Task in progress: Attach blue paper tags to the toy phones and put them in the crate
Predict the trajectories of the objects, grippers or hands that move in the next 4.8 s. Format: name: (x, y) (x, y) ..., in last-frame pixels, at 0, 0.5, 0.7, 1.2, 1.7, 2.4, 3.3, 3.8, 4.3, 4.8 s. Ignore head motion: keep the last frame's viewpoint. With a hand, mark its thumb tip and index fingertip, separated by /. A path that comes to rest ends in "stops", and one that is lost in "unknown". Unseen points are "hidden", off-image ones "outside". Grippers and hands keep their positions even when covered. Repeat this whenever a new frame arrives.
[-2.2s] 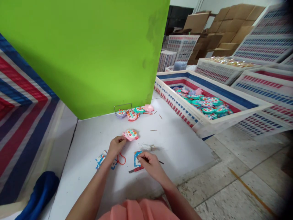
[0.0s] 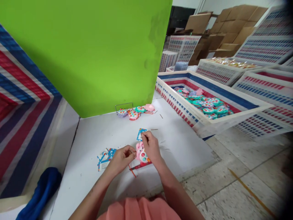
pink toy phone with red cord: (143, 153) (141, 154) (138, 152) (139, 151) (135, 155) (134, 147) (135, 148) (132, 150) stops
blue paper tag: (142, 134) (141, 135) (144, 139) (141, 144) (137, 151) hidden (139, 152) hidden hidden hidden
left hand: (136, 154)/(136, 155) (132, 147)/(131, 153) (131, 145)/(131, 149) (135, 147)/(135, 150) (135, 147)/(138, 145) (140, 161)/(145, 158) (127, 147)/(126, 146) (127, 150)/(128, 149) stops
right hand: (143, 135)/(142, 137) (143, 136)/(140, 138) (144, 141)/(142, 142) (142, 152)/(141, 155) (135, 150)/(134, 148) (135, 150)/(136, 150) (133, 150)/(131, 153) (133, 150)/(131, 154) stops

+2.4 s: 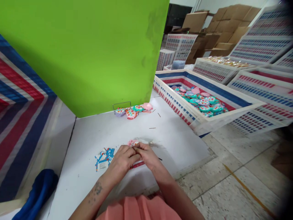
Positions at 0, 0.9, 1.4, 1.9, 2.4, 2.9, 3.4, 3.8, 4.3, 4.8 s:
pink toy phone with red cord: (132, 147) (134, 147) (130, 150) (131, 150) (131, 150) (132, 149) (140, 149) (186, 105) (165, 108) (160, 113)
blue paper tag: hidden (137, 152) hidden hidden hidden hidden (143, 144) (153, 128) (161, 115) (155, 109)
left hand: (138, 160)/(143, 157) (125, 146)/(124, 146) (125, 149)/(126, 149) (126, 150)/(127, 149) (126, 150)/(127, 150) (128, 151)/(129, 151) (126, 150)/(128, 147) (128, 153)/(131, 152) (128, 153)/(130, 153) (131, 158)/(133, 158)
right hand: (133, 149)/(135, 150) (131, 149)/(129, 152) (131, 150)/(129, 153) (131, 151)/(130, 155) (131, 151)/(130, 155) (132, 151)/(130, 156) (145, 136)/(144, 139) (189, 104)/(194, 95) (175, 115)/(181, 113) (157, 115)/(158, 110)

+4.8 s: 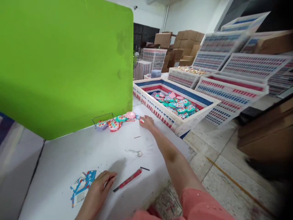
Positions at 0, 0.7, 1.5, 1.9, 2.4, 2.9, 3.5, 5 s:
blue paper tag: hidden hidden hidden (82, 187) (98, 183) (105, 175) (109, 176) (132, 111)
left hand: (115, 178)/(117, 177) (121, 153)/(125, 149) (100, 166)/(103, 166) (82, 197)/(84, 187) (96, 184)/(97, 179) (106, 179)/(106, 169) (104, 183)/(111, 170) (114, 130)/(113, 122)
right hand: (140, 124)/(140, 118) (141, 132)/(139, 127) (122, 153)/(122, 152) (118, 157)/(118, 155) (108, 180)/(107, 180) (111, 174)/(109, 179) (113, 173)/(111, 176) (133, 110)/(134, 112)

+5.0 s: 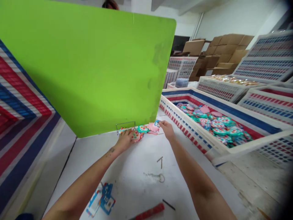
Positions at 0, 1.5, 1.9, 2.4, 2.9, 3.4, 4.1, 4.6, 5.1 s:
pink pig-shaped toy phone: (153, 128) (137, 211) (143, 201) (140, 204) (134, 207) (136, 211) (131, 216) (135, 200) (134, 205)
blue paper tag: (157, 124) (140, 178) (146, 169) (145, 172) (149, 174) (142, 209) (133, 206) hidden hidden
coral pink toy phone: (136, 136) (105, 174) stops
purple toy phone: (124, 131) (110, 150) stops
left hand: (136, 141)/(136, 132) (137, 214)/(137, 214) (130, 208)/(130, 208) (131, 208)/(130, 210) (129, 201)/(130, 198) (136, 208)/(139, 199) (133, 205)/(137, 199) outside (134, 215)/(134, 215)
right hand: (159, 123)/(159, 125) (142, 177)/(141, 180) (148, 169)/(147, 172) (147, 171)/(146, 175) (149, 177)/(147, 180) (145, 209)/outside (136, 203)/(136, 206) (133, 203)/(135, 203) (134, 200)/(133, 200)

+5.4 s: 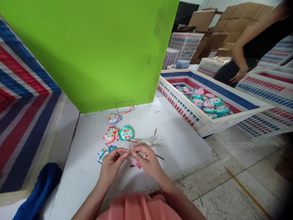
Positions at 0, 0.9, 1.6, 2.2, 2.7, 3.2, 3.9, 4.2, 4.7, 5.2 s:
pink pig-shaped toy phone: (135, 159) (132, 160) (134, 164) (131, 161) (132, 167) (130, 163) (211, 90) hidden hidden hidden
bundle of clear plastic tag fasteners: (149, 143) (149, 143) (149, 143) (149, 143) (149, 143) (149, 143) (149, 143) (146, 146) (141, 149) (144, 148)
left hand: (128, 153)/(127, 152) (128, 154)/(128, 154) (129, 155)/(127, 156) (128, 155)/(127, 156) (129, 157)/(128, 158) (129, 156)/(129, 151) (129, 160)/(132, 159) (129, 158)/(132, 158) (135, 153)/(136, 148) (121, 147)/(123, 149)
right hand: (134, 152)/(132, 155) (134, 155)/(134, 160) (134, 155)/(133, 160) (134, 156)/(133, 161) (134, 157)/(132, 162) (136, 151)/(136, 156) (209, 93)/(213, 88) (145, 144)/(145, 136) (142, 151)/(141, 151) (142, 148)/(140, 143)

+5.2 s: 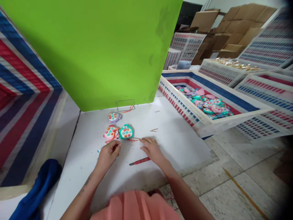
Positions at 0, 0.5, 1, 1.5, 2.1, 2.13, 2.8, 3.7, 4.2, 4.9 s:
blue paper tag: hidden hidden (113, 151) (118, 150) (125, 149) (125, 149) (129, 149) (128, 151) (128, 153) (128, 150)
left hand: (121, 145)/(122, 147) (119, 150)/(120, 152) (111, 157)/(117, 151) (120, 150)/(118, 149) (125, 150)/(124, 145) (125, 151)/(124, 145) (128, 155)/(129, 146) (126, 153)/(129, 146) (127, 153)/(130, 150) (126, 153)/(127, 155)
right hand: (142, 147)/(139, 142) (138, 145)/(136, 147) (137, 149)/(135, 149) (131, 155)/(131, 154) (134, 151)/(133, 153) (134, 151)/(133, 153) (130, 152)/(129, 155) (132, 151)/(129, 152) (132, 152)/(130, 153) (130, 154)/(129, 147)

